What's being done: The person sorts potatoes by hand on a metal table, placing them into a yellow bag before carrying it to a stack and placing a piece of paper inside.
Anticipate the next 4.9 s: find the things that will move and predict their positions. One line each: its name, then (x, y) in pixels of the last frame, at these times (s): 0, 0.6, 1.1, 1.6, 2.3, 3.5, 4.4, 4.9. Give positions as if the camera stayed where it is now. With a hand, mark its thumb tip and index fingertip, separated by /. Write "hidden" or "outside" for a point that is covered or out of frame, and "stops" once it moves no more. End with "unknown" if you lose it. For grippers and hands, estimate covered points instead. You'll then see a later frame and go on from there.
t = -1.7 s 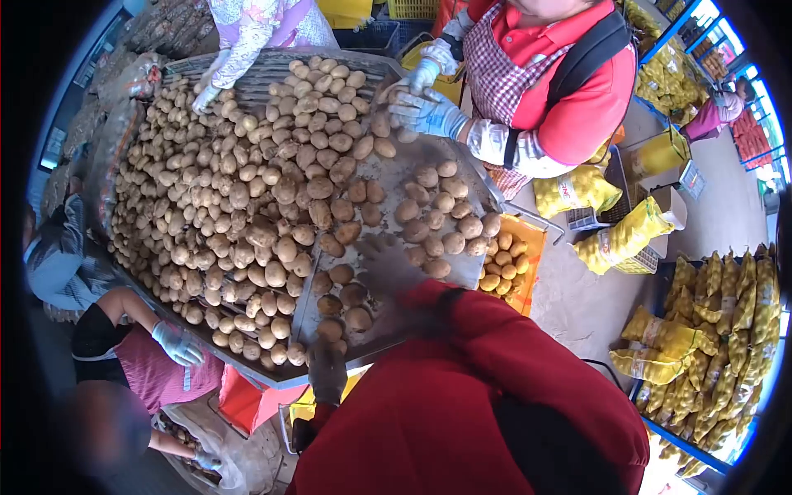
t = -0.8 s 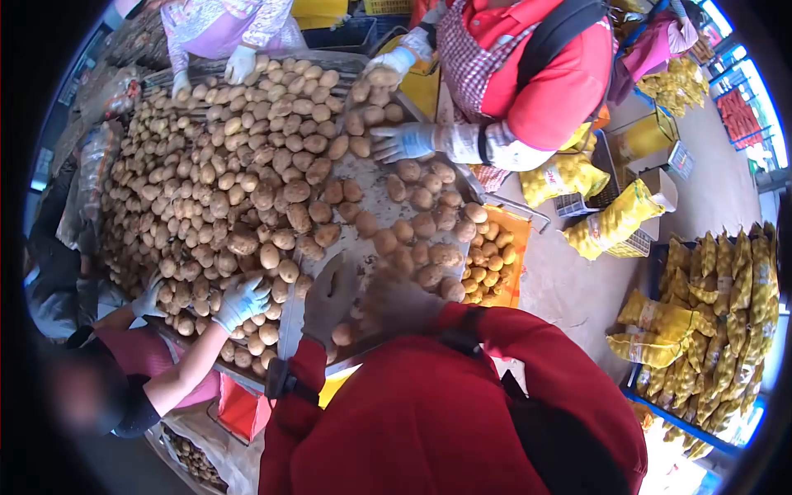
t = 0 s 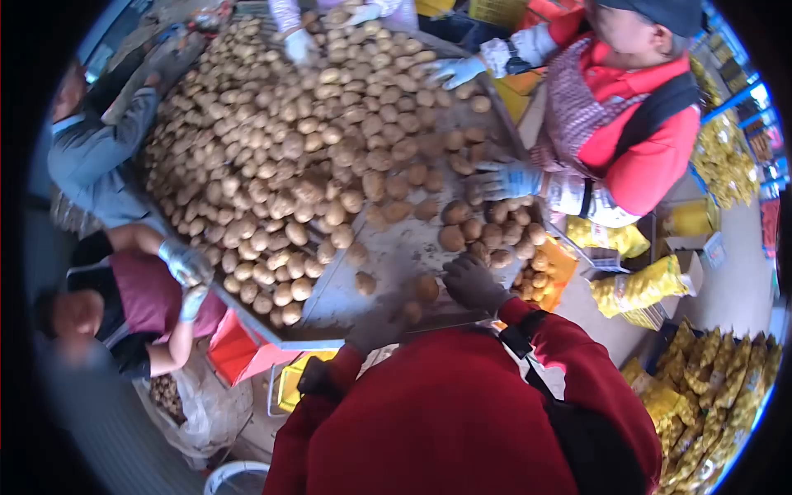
left hand: (408, 319)/(401, 302) (346, 323)/(353, 317) (341, 321)/(349, 315) (341, 323)/(349, 316) (328, 290)/(325, 280) (399, 280)/(384, 260) (354, 353)/(351, 337) (328, 360)/(331, 353)
right hand: (452, 290)/(449, 280) (443, 221)/(442, 204) (497, 236)/(499, 219) (428, 232)/(422, 213) (386, 286)/(375, 268) (412, 331)/(395, 316) (408, 268)/(398, 257) (390, 354)/(383, 339)

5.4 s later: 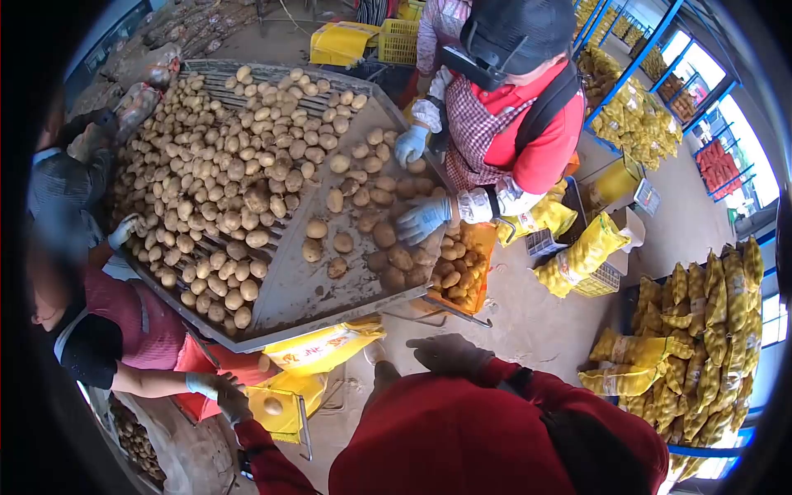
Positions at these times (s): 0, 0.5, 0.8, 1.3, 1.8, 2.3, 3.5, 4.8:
orange mesh bag of potatoes: (458, 269) (458, 269) (458, 269) (458, 269) (458, 269) (458, 269) (458, 269) (444, 277)
left hand: (219, 381)/(225, 375) (358, 340)/(355, 333) (393, 297)/(381, 287) (448, 231)/(428, 217) (401, 259)/(372, 257) (479, 264)/(482, 246) (491, 260)/(479, 259) (488, 286)/(478, 296)
right hand: (420, 358)/(410, 347) (522, 344)/(515, 338) (530, 323)/(524, 314) (538, 309)/(530, 306) (521, 232)/(515, 219) (523, 250)/(520, 238) (504, 237)/(502, 238) (488, 347)/(483, 353)

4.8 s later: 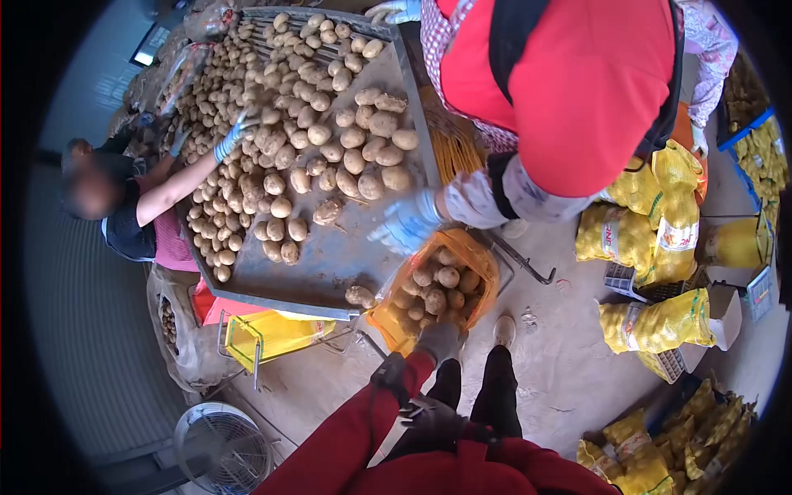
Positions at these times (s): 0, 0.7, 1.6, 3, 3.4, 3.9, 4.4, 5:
orange mesh bag of potatoes: (433, 291) (443, 293) (437, 293) (444, 294) (448, 295) (457, 295) (478, 318) (502, 428)
left hand: (465, 333)/(451, 337) (405, 295)/(381, 285) (433, 319)/(428, 309) (427, 308)/(406, 289) (407, 268)/(393, 260) (403, 278)/(393, 260) (433, 301)/(437, 302) (498, 395)/(485, 399)
right hand: (415, 401)/(405, 403) (477, 340)/(482, 338) (487, 323)/(486, 324) (494, 330)/(495, 321) (495, 331)/(497, 319) (507, 334)/(508, 328) (519, 356)/(521, 354) (497, 478)/(494, 469)

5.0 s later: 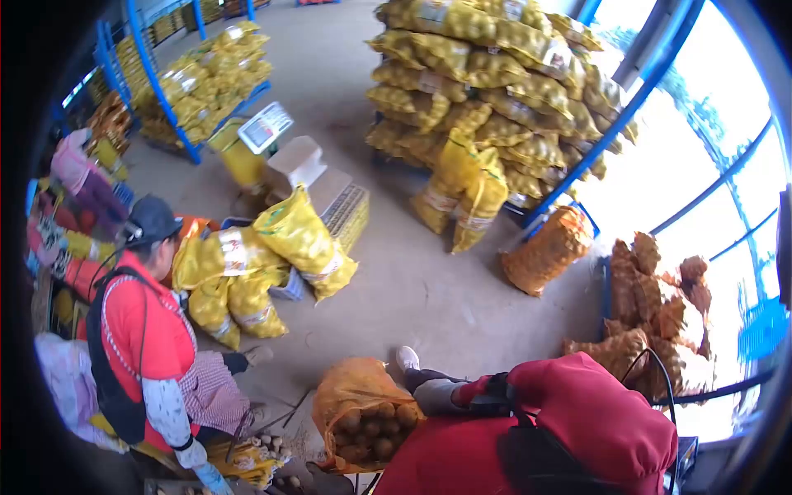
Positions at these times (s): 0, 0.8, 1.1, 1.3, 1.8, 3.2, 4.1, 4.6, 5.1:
orange mesh bag of potatoes: (365, 418) (565, 338) (595, 351) (610, 363) (628, 376) (620, 381) (628, 307) hidden hidden
white sheet of paper: hidden (569, 240) (569, 240) (569, 240) (569, 240) (569, 240) (569, 240) (569, 235) (580, 228)
left hand: (315, 444)/(326, 450) (535, 295)/(526, 296) (586, 294)/(581, 304) (611, 313)/(607, 324) (616, 338)/(612, 350) (586, 319)/(579, 324) (586, 223)/(572, 205) (581, 226)/(571, 208) (579, 228)/(565, 211)
right hand: (422, 399)/(418, 402) (561, 387)/(556, 389) (578, 392)/(572, 397) (591, 405)/(582, 408) (628, 407)/(623, 411) (640, 404)/(640, 407) (612, 262)/(609, 262) (573, 242)/(574, 247) (588, 232)/(586, 234)

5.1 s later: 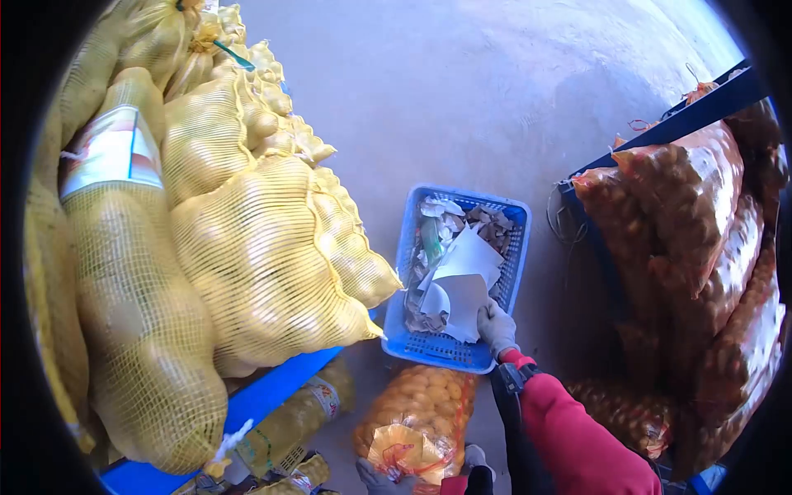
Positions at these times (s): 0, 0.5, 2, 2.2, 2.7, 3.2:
white sheet of paper: (462, 303) (524, 444) outside outside outside outside
left hand: (408, 471)/(360, 458) (409, 467)/(369, 445) outside outside outside outside
right hand: (483, 307)/(485, 302) (556, 470)/(559, 459) outside outside outside outside

